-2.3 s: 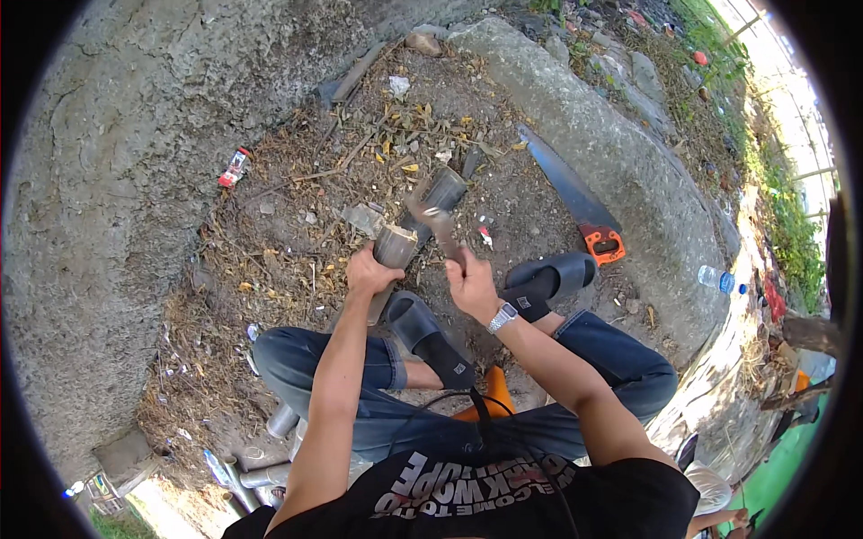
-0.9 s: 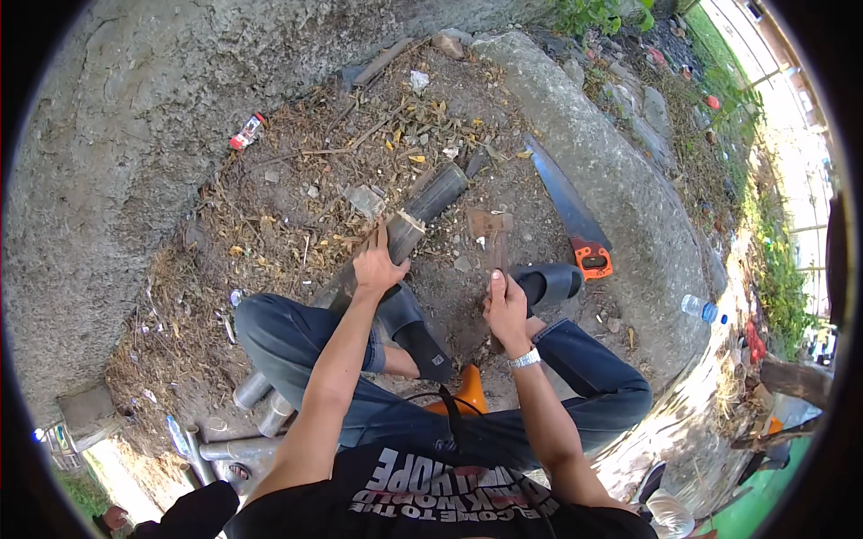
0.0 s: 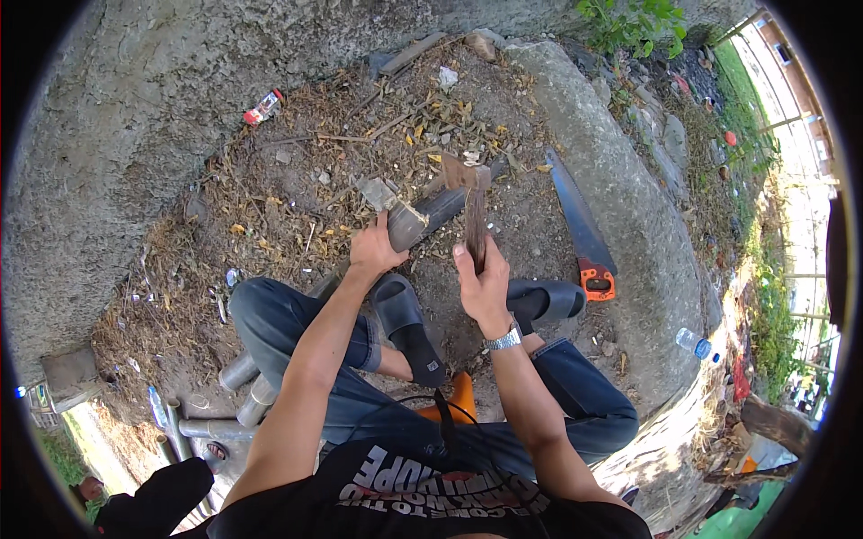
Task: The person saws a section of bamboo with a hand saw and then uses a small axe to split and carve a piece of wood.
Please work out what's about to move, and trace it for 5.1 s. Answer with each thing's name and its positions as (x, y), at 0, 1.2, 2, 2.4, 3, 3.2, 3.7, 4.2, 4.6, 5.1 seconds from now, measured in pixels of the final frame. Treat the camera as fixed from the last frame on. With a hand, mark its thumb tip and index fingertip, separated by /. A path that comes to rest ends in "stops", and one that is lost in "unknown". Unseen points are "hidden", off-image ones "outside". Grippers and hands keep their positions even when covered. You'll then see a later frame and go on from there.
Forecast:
small axe with wooden handle: (475, 220) (513, 302) (457, 239) (458, 246) (484, 207) (446, 237) (478, 195) (500, 183) (507, 181) (530, 246)
left hand: (406, 252)/(381, 208) (398, 255)/(375, 215) (413, 258)/(394, 220) (408, 258)/(384, 217) (402, 254)/(375, 215) (405, 256)/(383, 216) (398, 252)/(374, 216) (405, 253)/(385, 217) stops
right hand: (459, 246)/(468, 250) (496, 318)/(496, 324) (465, 255)/(473, 262) (467, 263)/(472, 267) (464, 236)/(470, 237) (455, 252)/(464, 255) (463, 224)/(470, 234) (474, 213)/(483, 219) (483, 213)/(491, 220) (521, 263)/(516, 282)

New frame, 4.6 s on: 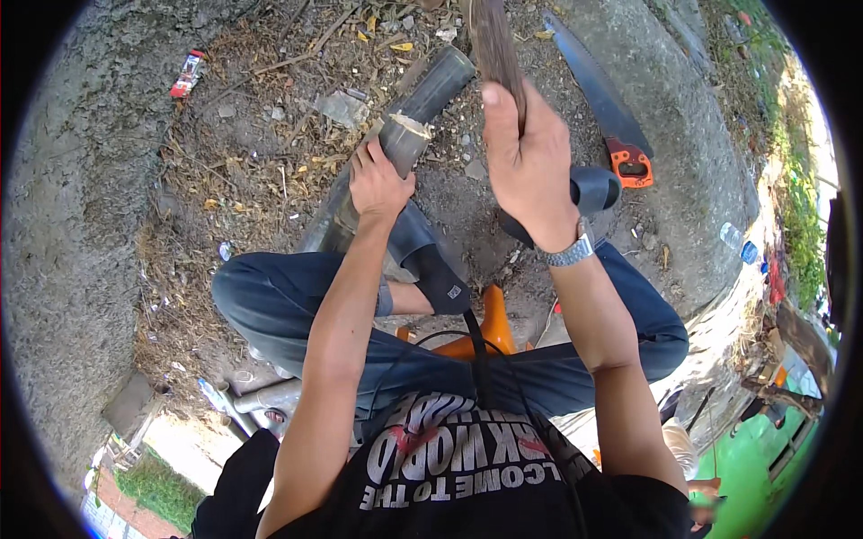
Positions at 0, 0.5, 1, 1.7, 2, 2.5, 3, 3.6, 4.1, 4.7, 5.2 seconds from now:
small axe with wooden handle: (496, 51) (548, 132) (471, 108) (467, 67) (447, 124) (464, 155) (455, 148) (467, 149) (516, 143) (455, 122) (518, 95)
thick brownish bamboo section: (351, 216) (349, 215) (340, 215) (337, 204) (346, 226) (358, 223) (359, 227) (338, 220) (339, 220) stops
left hand: (408, 167)/(371, 130) (410, 174)/(366, 133) (400, 160)/(350, 125) (393, 152)/(343, 131) (411, 168)/(368, 138) (411, 168)/(373, 137) (415, 171)/(378, 139) (398, 156)/(354, 128) (404, 159)/(362, 130) stops
right hand: (471, 102)/(486, 108) (540, 155)/(537, 179) (472, 125)/(483, 155) (473, 68)/(470, 104) (466, 133)/(486, 143) (471, 174)/(485, 170) (466, 169)/(476, 167) (465, 174)/(475, 166) (476, 164)/(479, 156) (461, 147)/(467, 148) (489, 143)/(487, 150)

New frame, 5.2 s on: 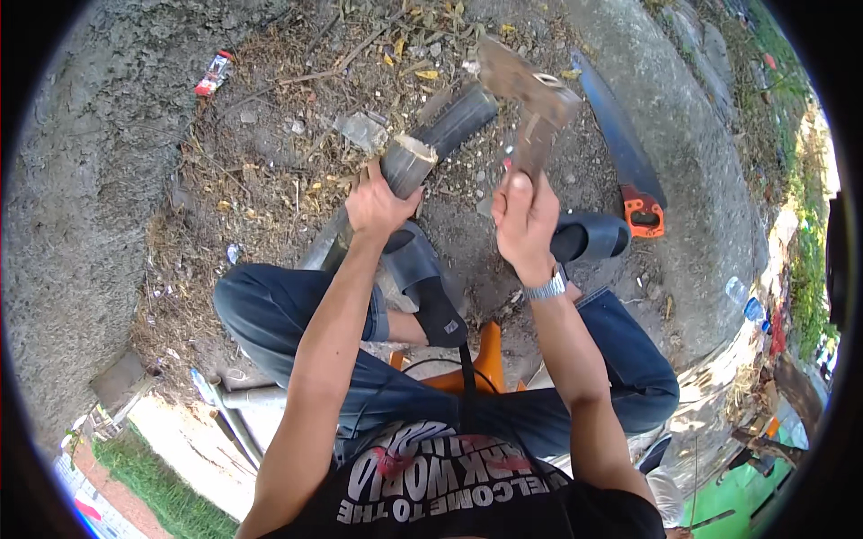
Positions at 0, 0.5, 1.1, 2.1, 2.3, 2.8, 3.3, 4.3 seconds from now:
small axe with wooden handle: (534, 139) (510, 224) (561, 335) (510, 390) (498, 408) (476, 408) (471, 397) (454, 291)
thick brownish bamboo section: (348, 234) (347, 230) (347, 264) stops
left hand: (416, 187)/(376, 156) (418, 187)/(376, 153) (472, 220)/(454, 175) (512, 343)/(495, 336) (493, 356)/(490, 354) (453, 344)/(453, 356) (443, 314)/(445, 341) (448, 316)/(438, 297)
right hand: (499, 187)/(497, 191) (514, 241)/(490, 259) (551, 367)/(539, 362) (516, 416)/(519, 412) (505, 432)/(512, 426) (484, 427)/(501, 439) (485, 423)/(480, 426) (491, 330)/(510, 284)

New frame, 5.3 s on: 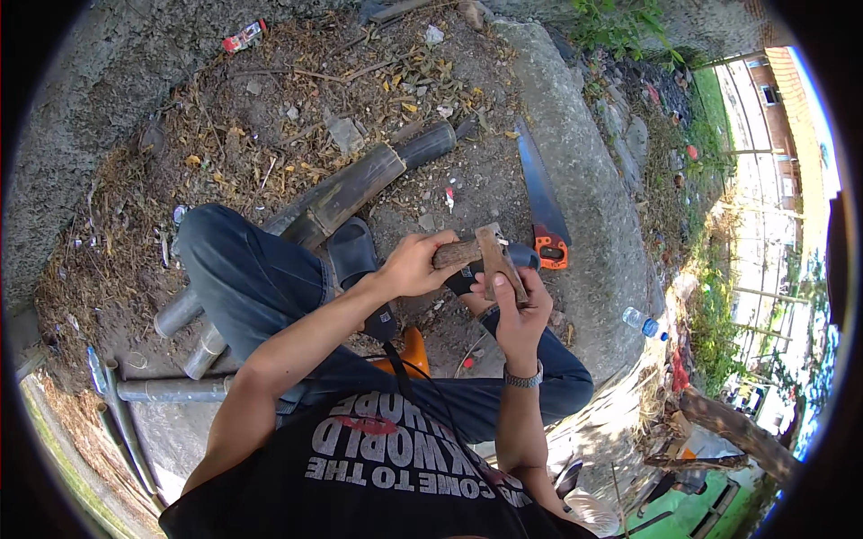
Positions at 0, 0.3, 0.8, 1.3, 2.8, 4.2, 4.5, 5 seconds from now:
small axe with wooden handle: (461, 252) (452, 260) (444, 236) (418, 236) (477, 149) (448, 320) (504, 334) (508, 328)
thick brownish bamboo section: (305, 230) (305, 230) (305, 230) (305, 230) (305, 230) (305, 230) (305, 230) (255, 320)
left hand: (460, 265)/(457, 246) (435, 265)/(440, 246) (441, 250)/(441, 231) (428, 244)/(424, 231) (389, 195)/(365, 165) (415, 302)/(438, 312) (334, 293)/(340, 266) (274, 290)/(266, 264)
right hand: (496, 277)/(495, 264) (479, 283)/(471, 273) (481, 258)/(485, 242) (442, 244)/(433, 254) (468, 145)/(468, 155) (435, 338)/(447, 304) (494, 325)/(497, 321) (496, 325)/(508, 327)

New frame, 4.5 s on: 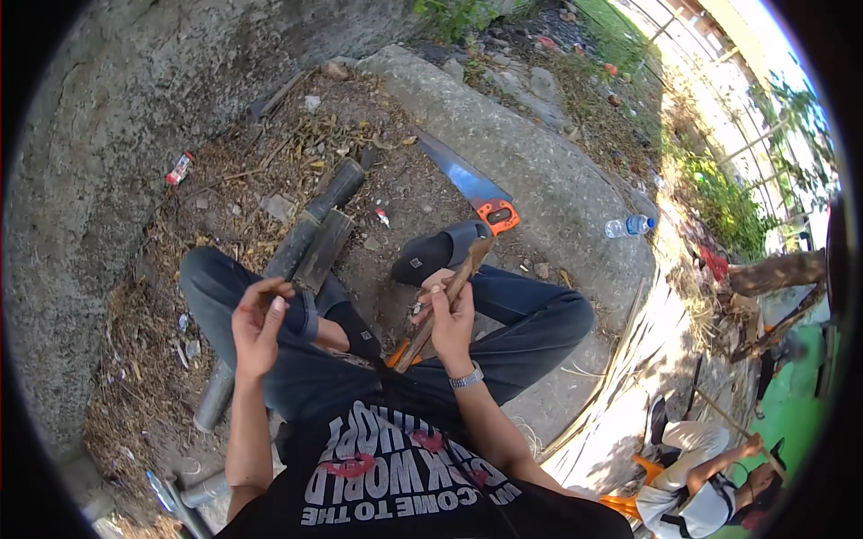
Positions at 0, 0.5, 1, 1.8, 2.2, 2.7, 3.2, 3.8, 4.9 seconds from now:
small axe with wooden handle: (452, 290) (477, 293) (441, 277) (428, 288) (447, 290) (587, 350) (496, 328) (438, 285) (399, 197)
thick brownish bamboo section: (305, 279) (278, 393) (274, 334) (122, 242) (232, 252) (256, 323) (323, 287) (314, 265) (114, 325)
left hand: (276, 298)/(278, 280) (281, 359)/(266, 339) (269, 350)/(243, 320) (84, 246)/(85, 242) (183, 291)/(203, 289) (253, 296)/(269, 296) (249, 288)/(260, 294) (260, 291)/(245, 292) unknown
right hand: (435, 284)/(440, 282) (458, 293)/(472, 292) (419, 287)/(434, 279) (412, 299)/(424, 289) (435, 295)/(447, 286) (570, 358)/(587, 348) (487, 337)/(501, 328) (424, 300)/(433, 285) (391, 212)/(391, 194)

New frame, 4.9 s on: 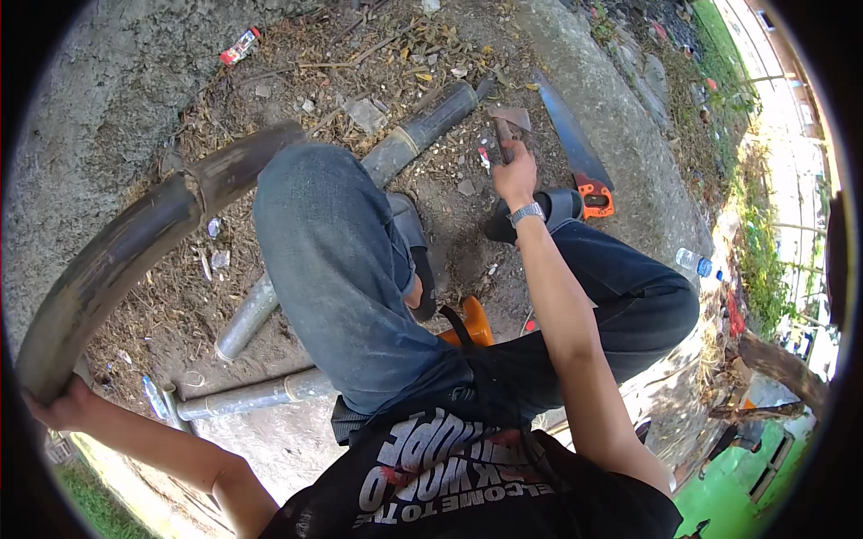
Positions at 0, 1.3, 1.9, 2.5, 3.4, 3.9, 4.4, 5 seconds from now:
hand saw with orange handle: (574, 147) (566, 150) (592, 186) (662, 239) (735, 249) (672, 138) (663, 159) (657, 151)
thick brownish bamboo section: (125, 248) (353, 133) (338, 148) (336, 161) (314, 184) (308, 188) (283, 158) (317, 200)
right hand: (501, 161)/(506, 140) (581, 210)/(584, 199) (630, 242)/(632, 235) (680, 280)/(674, 284) (737, 316)/(730, 315) (725, 227)/(713, 231) (711, 220)/(700, 214) (705, 206)/(696, 209)

